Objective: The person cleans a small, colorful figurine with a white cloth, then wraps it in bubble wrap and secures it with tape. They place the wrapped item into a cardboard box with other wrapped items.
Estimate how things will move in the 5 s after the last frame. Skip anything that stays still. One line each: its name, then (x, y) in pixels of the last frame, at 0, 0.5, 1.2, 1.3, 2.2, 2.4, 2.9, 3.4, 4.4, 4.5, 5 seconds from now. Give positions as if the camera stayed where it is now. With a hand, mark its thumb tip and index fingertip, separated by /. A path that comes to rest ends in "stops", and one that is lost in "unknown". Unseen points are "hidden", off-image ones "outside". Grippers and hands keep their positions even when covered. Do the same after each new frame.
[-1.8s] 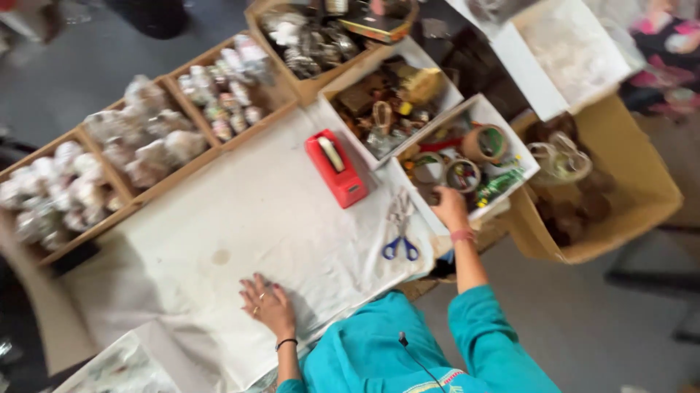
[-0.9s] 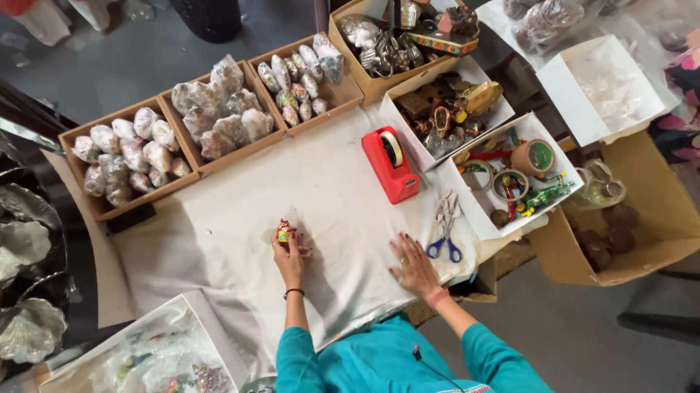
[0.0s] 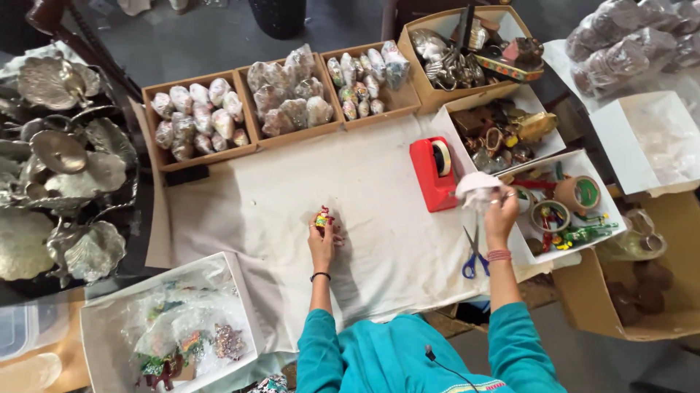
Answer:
small red and yellow painted figurine: (323, 218) (327, 211) (334, 198) (312, 197) (295, 202) (293, 201) (326, 201) (333, 202) (310, 198) (308, 199) (317, 198)
small white cloth: (478, 189) (338, 196) (339, 191) (316, 180) (358, 192) (347, 198) (347, 178) (338, 181) (332, 201) (334, 195) (333, 187)
left hand: (329, 221)/(321, 212) (344, 208)/(332, 194) (339, 203)/(332, 191) (325, 201)/(312, 189) (300, 208)/(289, 195) (299, 208)/(288, 195) (330, 208)/(320, 193) (337, 211)/(325, 195) (307, 207)/(301, 195) (307, 208)/(302, 198) (322, 209)/(309, 192)
right hand: (491, 188)/(492, 189) (351, 198)/(351, 192) (339, 200)/(335, 175) (333, 222)/(328, 192) (376, 195)/(361, 179) (374, 203)/(356, 198) (363, 186)/(365, 168) (344, 187)/(345, 173) (330, 201)/(331, 194) (340, 197)/(339, 190) (336, 198)/(338, 194)

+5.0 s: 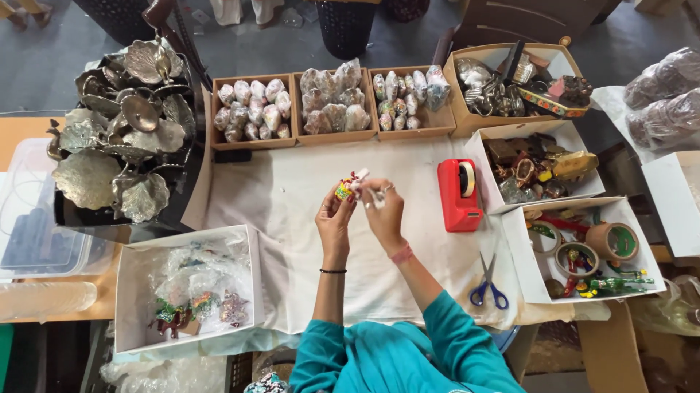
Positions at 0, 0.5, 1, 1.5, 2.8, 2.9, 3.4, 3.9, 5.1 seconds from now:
small white cloth: (363, 184) (378, 177) (363, 206) (366, 197) (358, 194) (363, 201) (377, 192) (370, 186) (368, 185)
right hand: (363, 190)/(366, 186) (382, 180)/(385, 176) (363, 203)/(360, 198) (367, 201)/(365, 196) (364, 201)/(363, 194) (369, 194)/(365, 192) (381, 192)/(379, 186) (374, 192)/(370, 184) (367, 204)/(361, 200)

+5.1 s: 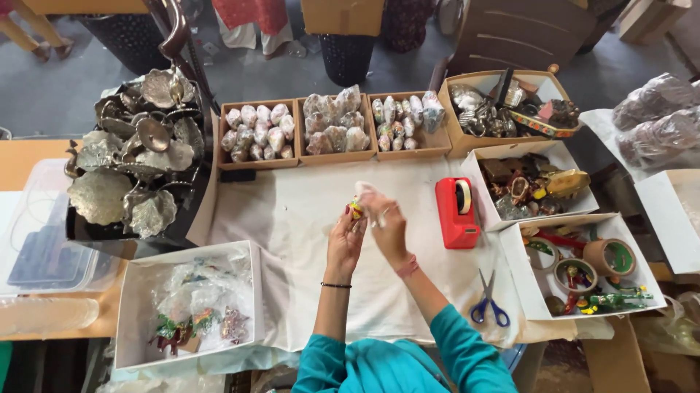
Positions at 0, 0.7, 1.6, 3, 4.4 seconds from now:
right hand: (366, 216)/(360, 211) (380, 202)/(382, 193) (367, 208)/(360, 200) (368, 202)/(365, 195) (367, 205)/(365, 184)

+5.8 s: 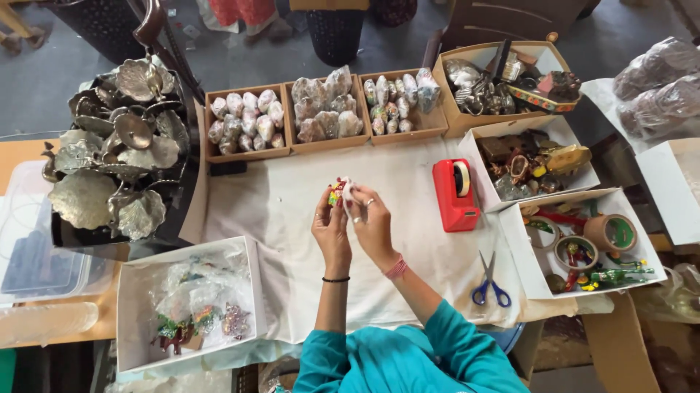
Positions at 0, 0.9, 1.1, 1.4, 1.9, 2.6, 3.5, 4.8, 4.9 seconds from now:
small red and yellow painted figurine: (336, 193) (354, 198) (348, 200) (352, 198) (353, 201) (348, 203) (345, 213) (351, 220) (345, 219)
small white cloth: (348, 194) (370, 179) (357, 186) (365, 179) (363, 187) (359, 190) (343, 192) (352, 190) (351, 196)
left hand: (339, 202)/(331, 187) (347, 207)/(347, 191) (344, 206)/(346, 191) (344, 206)/(345, 190) (355, 209)/(348, 192) (354, 209)/(342, 189) (332, 204)/(342, 191) (330, 206)/(335, 193) (321, 204)/(333, 194)
right hand: (355, 196)/(356, 186) (371, 175)/(364, 183) (360, 190)/(358, 187) (365, 185)/(363, 186) (369, 182)/(365, 186) (373, 180)/(370, 179) (346, 201)/(342, 191) (354, 190)/(351, 188) (360, 194)/(357, 189)

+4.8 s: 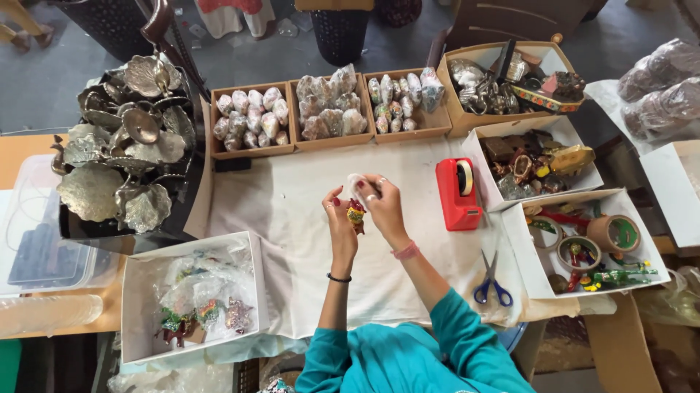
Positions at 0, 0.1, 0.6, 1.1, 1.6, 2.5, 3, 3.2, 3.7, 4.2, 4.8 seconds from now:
small red and yellow painted figurine: (355, 215) (349, 214) (346, 216) (349, 223) (342, 217) (347, 200) (368, 203) (366, 202) (358, 195) (365, 199) (365, 203)
small white cloth: (357, 186) (355, 191) (363, 193) (356, 213) (353, 215) (357, 198) (374, 186) (374, 185) (372, 198) (405, 183) (381, 196)
left hand: (334, 201)/(340, 188) (326, 199)/(337, 189) (320, 197)/(342, 190) (341, 203)/(354, 211) (328, 200)/(344, 195) (337, 201)/(346, 196) (357, 205)/(364, 200) (361, 205)/(365, 198) (355, 204)/(358, 193) (357, 207)/(361, 191) (360, 206)/(363, 191)
right hand: (358, 185)/(356, 183) (365, 189)/(362, 184) (369, 196)/(363, 187) (357, 213)/(354, 208) (350, 228)/(347, 209) (360, 210)/(356, 200) (380, 182)/(378, 179) (379, 186)/(378, 185) (381, 201)/(383, 195) (407, 183)/(408, 178) (381, 197)/(382, 192)

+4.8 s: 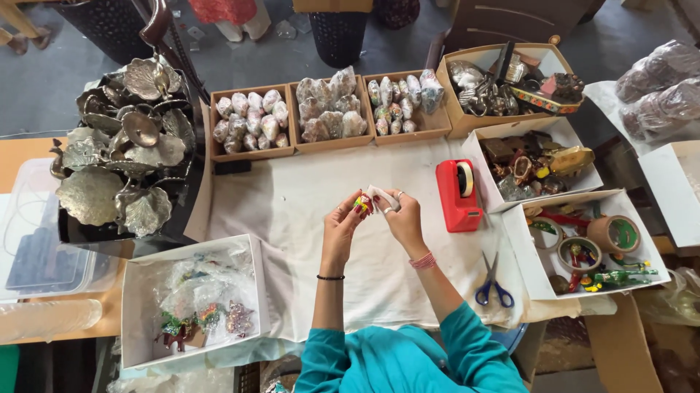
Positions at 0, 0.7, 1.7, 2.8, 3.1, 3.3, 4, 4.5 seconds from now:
small red and yellow painted figurine: (362, 204) (363, 202) (357, 200) (348, 207) stops
small white cloth: (378, 196) (388, 193) (386, 188) (467, 267) stops
piece of clear bubble wrap: (217, 275) (217, 275) (217, 275) (217, 275) (217, 275) (217, 275) (357, 257) (365, 257)
left hand: (358, 207)/(360, 192) (355, 209)/(358, 195) (349, 203)/(351, 188) (353, 214)/(338, 200) (343, 242)/(328, 223) (247, 254)/(229, 244) (389, 281)/(387, 278) (349, 254)/(348, 251)
right hand: (378, 198)/(379, 192) (390, 193)/(392, 188) (390, 188)/(391, 184) (455, 290)/(475, 266) (405, 270)/(414, 249) (370, 277)/(372, 257) (400, 251)/(385, 242) (388, 259)/(384, 244)

